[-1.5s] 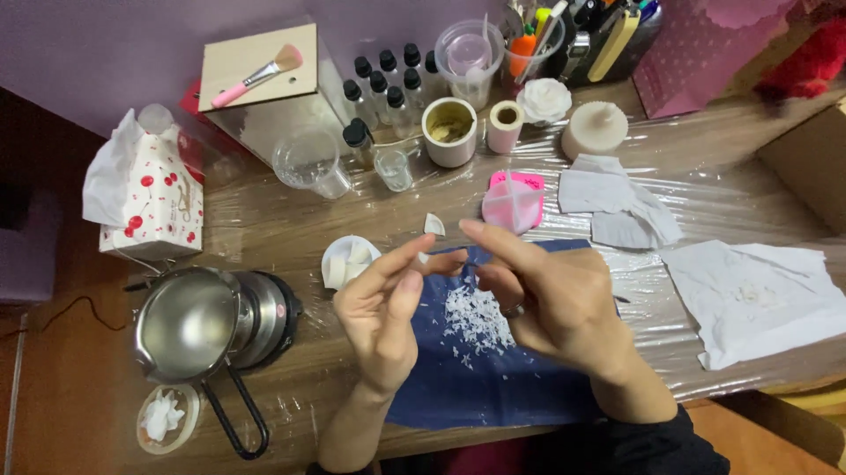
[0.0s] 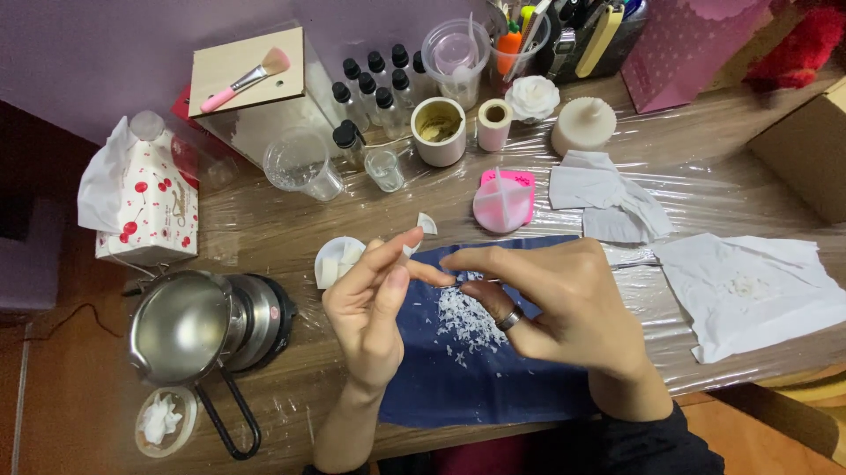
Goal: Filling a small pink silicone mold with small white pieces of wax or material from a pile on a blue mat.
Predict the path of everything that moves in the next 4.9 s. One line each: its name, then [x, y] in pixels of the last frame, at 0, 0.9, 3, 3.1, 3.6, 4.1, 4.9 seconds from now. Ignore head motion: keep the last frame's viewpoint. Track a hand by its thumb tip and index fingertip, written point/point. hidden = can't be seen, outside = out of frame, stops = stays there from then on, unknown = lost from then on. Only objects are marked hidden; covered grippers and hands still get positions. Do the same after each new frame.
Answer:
curved white wax piece: [408, 252] [420, 264] [442, 278] [433, 276] [428, 283] [454, 302] [443, 296]
thin metal carving tool: [555, 269] [520, 285] hidden hidden [460, 280] [473, 294] [462, 300]
left hand: [400, 270]/[414, 238] [415, 275]/[432, 248] [430, 286]/[447, 256] [421, 284]/[439, 251] [434, 302]/[440, 239] [466, 328]/[451, 260] [452, 326]/[444, 262]
right hand: [480, 279]/[452, 272] [484, 287]/[446, 257] [678, 337]/[666, 363] [621, 329]/[584, 301] [479, 285]/[445, 236] [474, 294]/[457, 250] [464, 304]/[441, 249]

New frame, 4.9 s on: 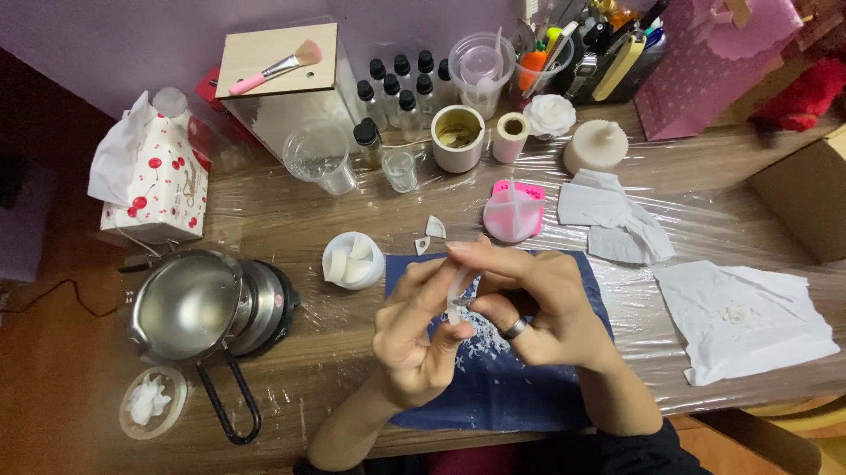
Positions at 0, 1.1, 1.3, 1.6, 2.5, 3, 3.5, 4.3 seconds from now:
curved white wax piece: [455, 294] [457, 311] [464, 312] [432, 271] [430, 259] [425, 280] [429, 298] [408, 317]
thin metal carving tool: [473, 300] [478, 290] [484, 292] [499, 295] [549, 304] [545, 301] [562, 305] [576, 312]
left hand: [462, 324]/[457, 262] [475, 342]/[457, 272] [478, 347]/[465, 273] [417, 292]/[456, 253] [424, 273]/[408, 264] [446, 292]/[451, 273] [479, 295]/[478, 289] [457, 311]/[452, 313]
right hand: [475, 303]/[457, 249] [507, 286]/[461, 259] [519, 302]/[468, 262] [519, 302]/[463, 251] [540, 299]/[473, 279] [507, 292]/[492, 275] [507, 288]/[503, 295] [509, 309]/[510, 308]

